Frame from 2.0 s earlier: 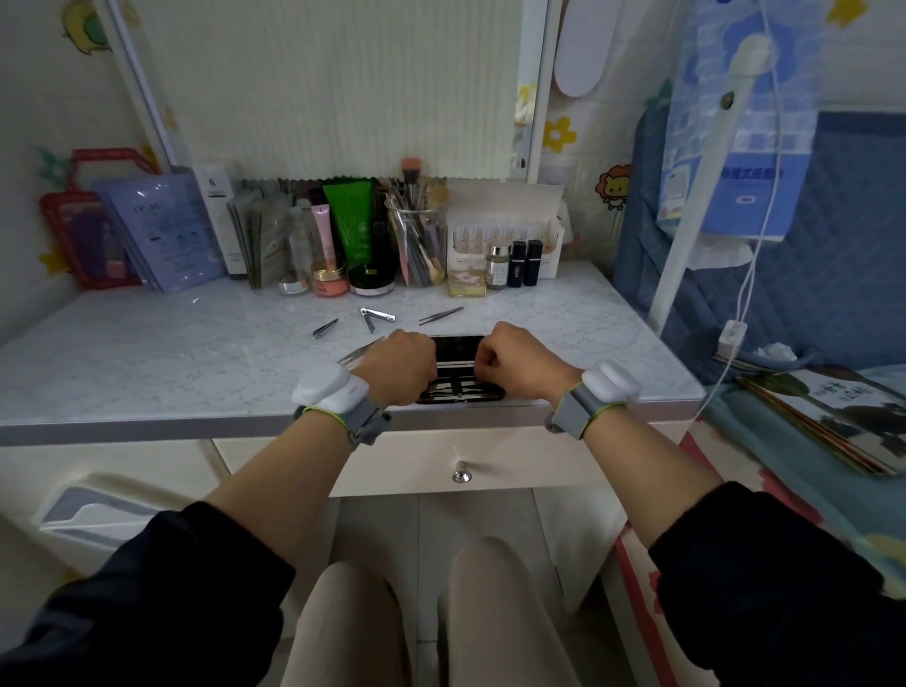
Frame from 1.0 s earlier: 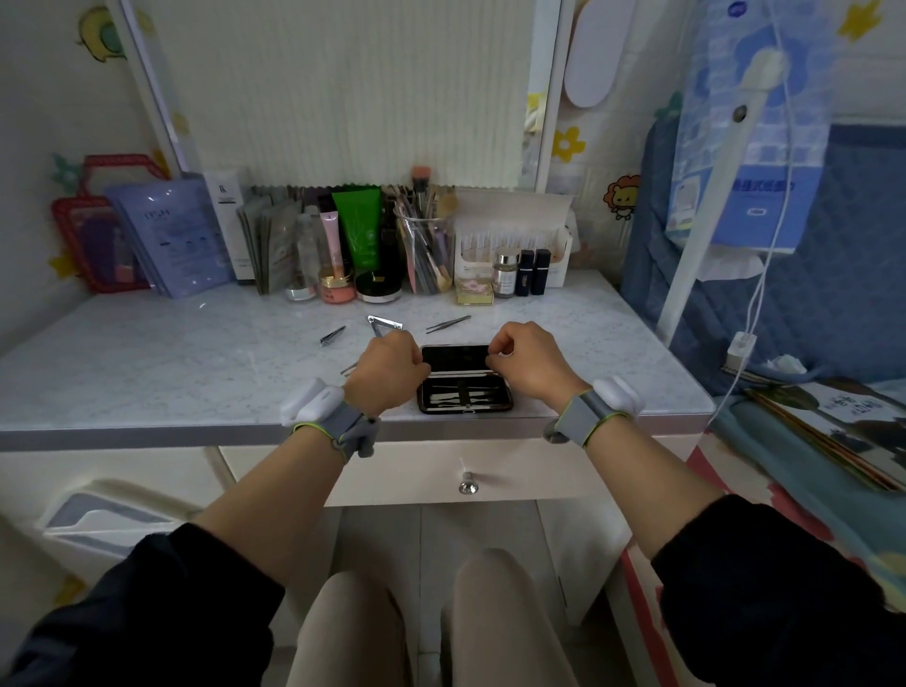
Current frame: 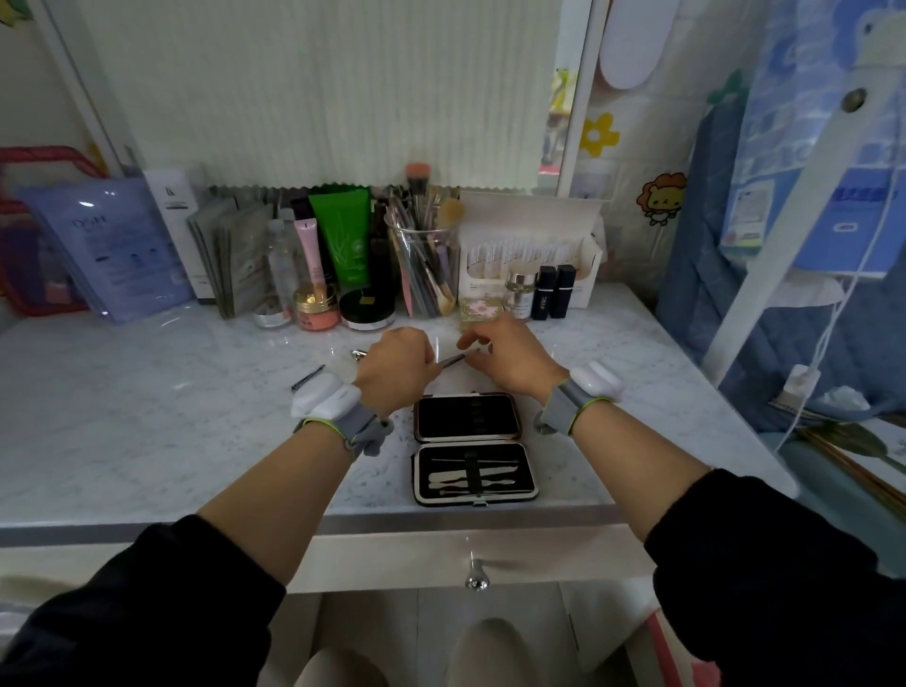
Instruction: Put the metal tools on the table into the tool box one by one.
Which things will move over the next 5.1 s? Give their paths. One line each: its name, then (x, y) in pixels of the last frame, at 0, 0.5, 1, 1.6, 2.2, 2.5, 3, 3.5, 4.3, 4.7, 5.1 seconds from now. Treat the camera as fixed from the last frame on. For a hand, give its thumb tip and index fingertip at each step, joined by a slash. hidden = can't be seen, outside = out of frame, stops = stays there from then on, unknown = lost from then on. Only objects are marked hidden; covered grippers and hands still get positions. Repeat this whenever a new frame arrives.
metal tweezers: (456, 357) (449, 366) (459, 379) (452, 407) (443, 408) (448, 408) (444, 437) (460, 433) (476, 440) (477, 440) (464, 439)
left hand: (439, 363)/(428, 365) (428, 364)/(428, 368) (445, 377)/(445, 374) (419, 409)/(418, 410) (414, 410)/(416, 419) (417, 410)/(421, 416) (416, 426)/(416, 430) (442, 418)/(444, 422) (444, 424)/(450, 426) (444, 419)/(446, 425) (436, 425)/(432, 421)
right hand: (467, 358)/(460, 347) (471, 362)/(465, 360) (472, 378)/(471, 377) (502, 391)/(520, 404) (498, 425)/(507, 396) (512, 418)/(516, 392) (510, 416)/(517, 394) (511, 416)/(514, 392) (507, 417)/(513, 394) (506, 416)/(511, 391) (492, 400)/(495, 387)

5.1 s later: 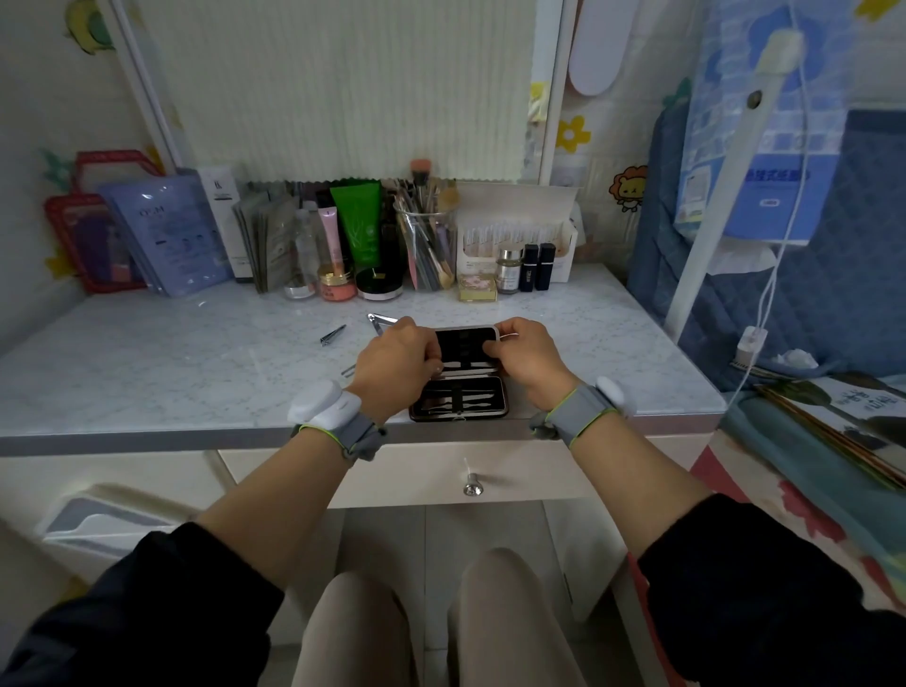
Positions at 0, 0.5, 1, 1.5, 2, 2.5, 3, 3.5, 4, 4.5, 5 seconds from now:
black manicure tool case: (462, 374) (426, 378) (416, 376) (415, 375) (427, 371) stops
metal tweezers: (460, 364) (416, 367) stops
flat metal nail file: (350, 370) (353, 366) (356, 362) (361, 362) (375, 321) (415, 337) (420, 344) (431, 343) (397, 340) (403, 343) (424, 343)
left hand: (439, 360)/(436, 359) (381, 358)/(390, 353) (362, 364)/(343, 358) (349, 364)/(342, 368) (357, 341)/(367, 353) (399, 341)/(405, 353) (402, 337)/(405, 353) (419, 345)/(417, 345) (377, 338)/(374, 332) (386, 337)/(383, 329) (406, 336)/(404, 331)
right hand: (484, 346)/(486, 335) (450, 349)/(454, 342) (445, 348)/(440, 350) (446, 347)/(442, 346) (453, 339)/(455, 330) (440, 315)/(429, 333) (440, 325)/(437, 342) (452, 325)/(446, 344) (456, 358)/(452, 332) stops

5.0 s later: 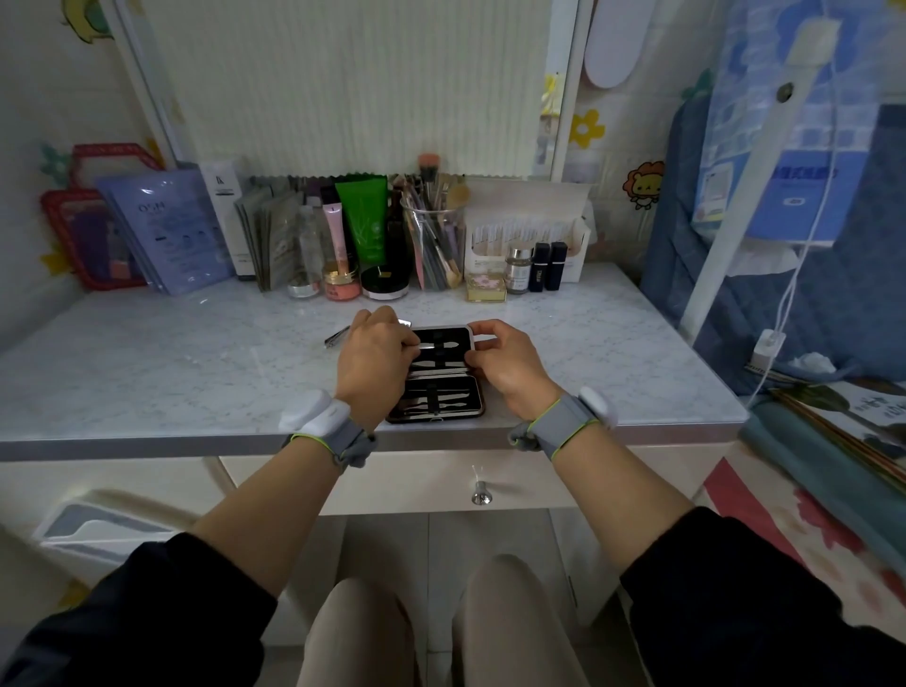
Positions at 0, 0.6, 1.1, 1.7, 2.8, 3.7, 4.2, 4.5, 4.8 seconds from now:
flat metal nail file: (432, 346) (435, 346) (439, 358) (432, 365) stops
small nail clipper: (337, 336) (337, 336) (337, 336) (337, 336) (341, 327) (391, 314) (404, 326) (413, 345) (416, 348)
left hand: (413, 339)/(411, 333) (413, 339)/(415, 339) (418, 350)/(421, 348) (403, 338)/(404, 348) (330, 330)/(322, 333) (380, 309)/(382, 311) (399, 329)/(399, 325) (402, 342)/(400, 341) (403, 348)/(402, 347)
right hand: (468, 361)/(461, 334) (467, 361)/(462, 336) (476, 357)/(471, 352) (467, 334)/(464, 327) (358, 319)/(361, 313) (398, 304)/(398, 307) (416, 324)/(418, 322) (456, 346)/(449, 338) (463, 355)/(453, 344)

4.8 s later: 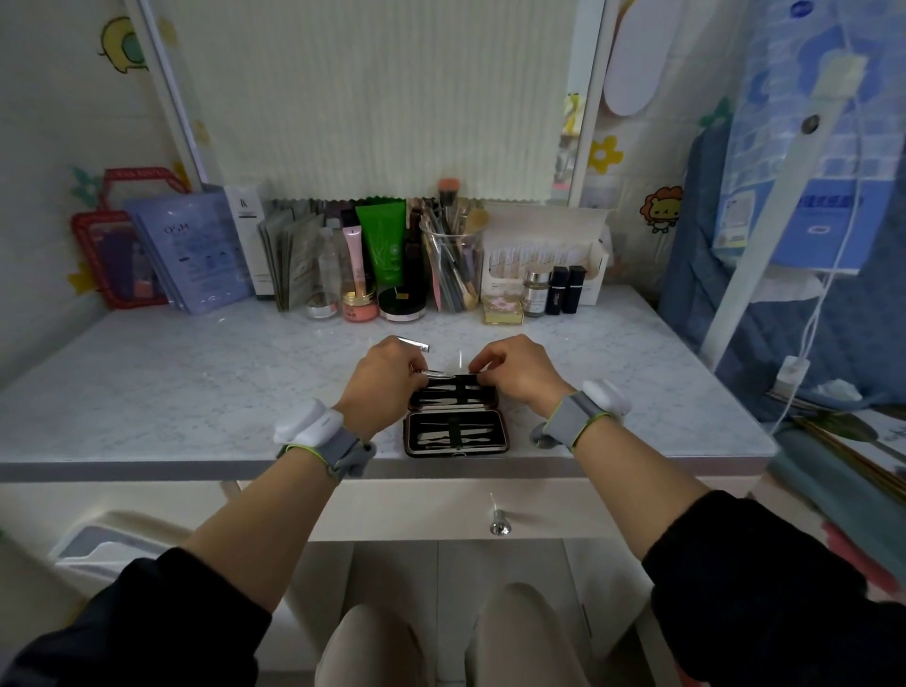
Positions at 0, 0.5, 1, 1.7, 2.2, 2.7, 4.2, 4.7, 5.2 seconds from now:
small nail clipper: (435, 373) (440, 376) (445, 379) (449, 382) stops
large nail clipper: (413, 344) (413, 344) (413, 344) (413, 344) (413, 344) (413, 344) (407, 301) (413, 315) (424, 330)
left hand: (422, 372)/(421, 371) (422, 372)/(426, 374) (423, 371)/(429, 370) (420, 374)/(436, 377) (415, 374)/(437, 377) (393, 357)/(398, 356) (416, 309)/(432, 307) (416, 320)/(426, 331) (419, 342)/(433, 345)
right hand: (481, 379)/(471, 369) (482, 379)/(469, 369) (480, 376)/(468, 370) (492, 369)/(471, 367) (488, 367)/(470, 366) (450, 338)/(448, 343) (421, 326)/(424, 328) (424, 324)/(431, 317) (444, 307)/(446, 310)

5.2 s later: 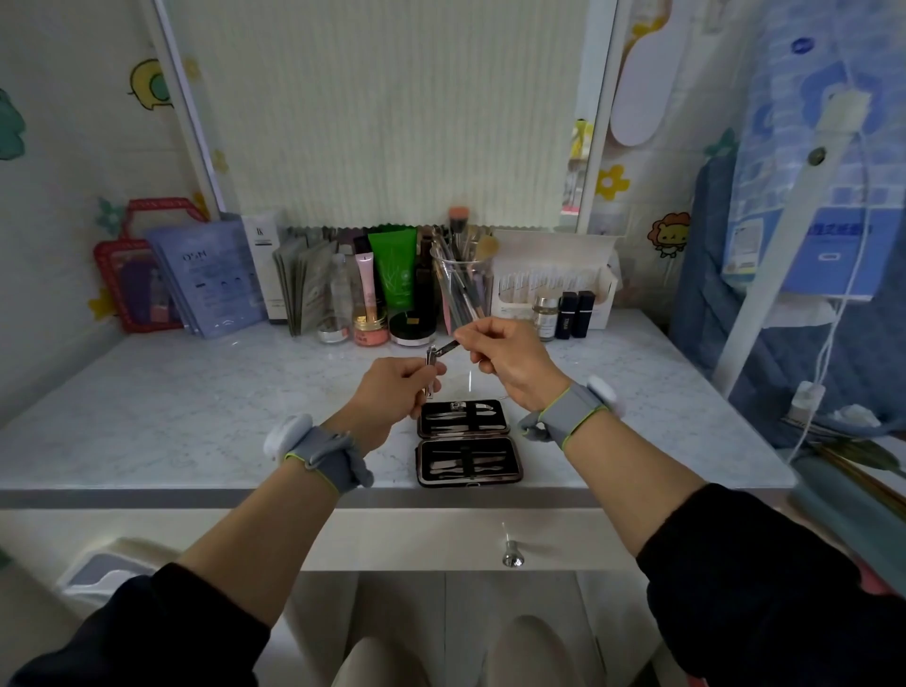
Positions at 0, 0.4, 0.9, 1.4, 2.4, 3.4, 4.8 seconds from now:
large nail clipper: (436, 357) (452, 373) (439, 338) (443, 360) (444, 367) (455, 409) (452, 417)
left hand: (431, 369)/(445, 372) (451, 375)/(454, 384) (432, 349)/(439, 357) (442, 366)/(443, 336) (448, 367)/(450, 355) (438, 405)/(436, 407) (412, 397)/(431, 408)
right hand: (456, 335)/(458, 338) (465, 332)/(467, 336) (453, 340)/(458, 342) (457, 351)/(463, 354) (463, 367)/(463, 359) (481, 405)/(478, 400) (492, 424)/(483, 410)

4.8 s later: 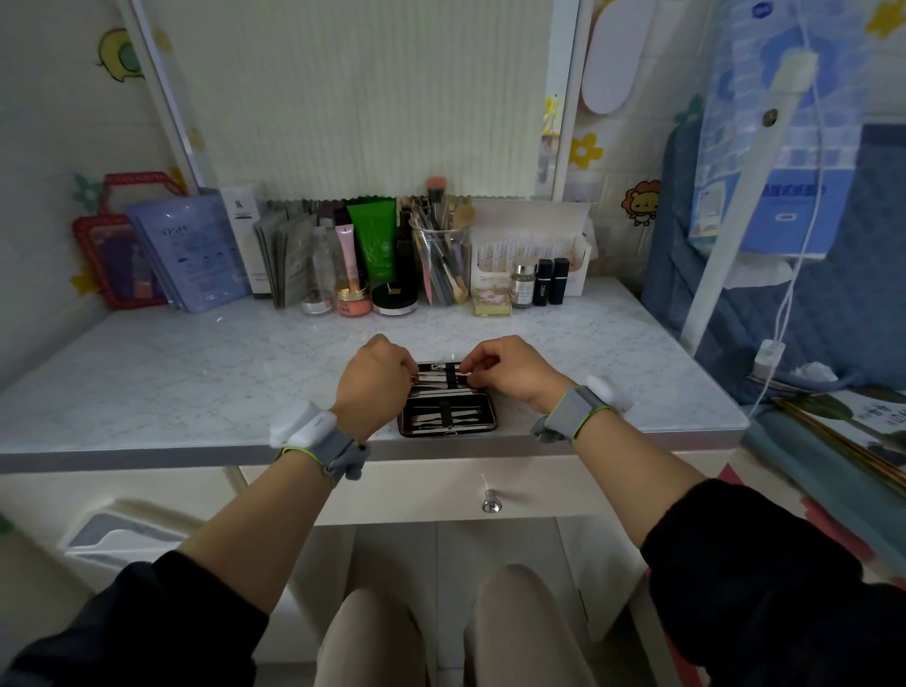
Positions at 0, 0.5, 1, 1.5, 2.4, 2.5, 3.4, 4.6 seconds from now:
black manicure tool case: (446, 398) (446, 399) (449, 397) (446, 397) (488, 370) (494, 368) (525, 358) (530, 354)
large nail clipper: (432, 377) (432, 379) (445, 377) (536, 330) stops
thin metal pick: hidden hidden hidden hidden (439, 370) (439, 370) (473, 361) (479, 345)
left hand: (392, 357)/(412, 368) (387, 373)/(409, 369) (402, 372)/(431, 373) (384, 385)/(390, 402) (413, 368)/(434, 354) (418, 369)/(434, 353) (461, 371)/(443, 366) (465, 354)/(470, 359)
right hand: (470, 383)/(462, 370) (471, 381)/(467, 364) (473, 379)/(467, 362) (479, 376)/(492, 386) (520, 344)/(524, 333) (529, 344)/(530, 332) (564, 336)/(565, 325) (565, 339)/(562, 331)

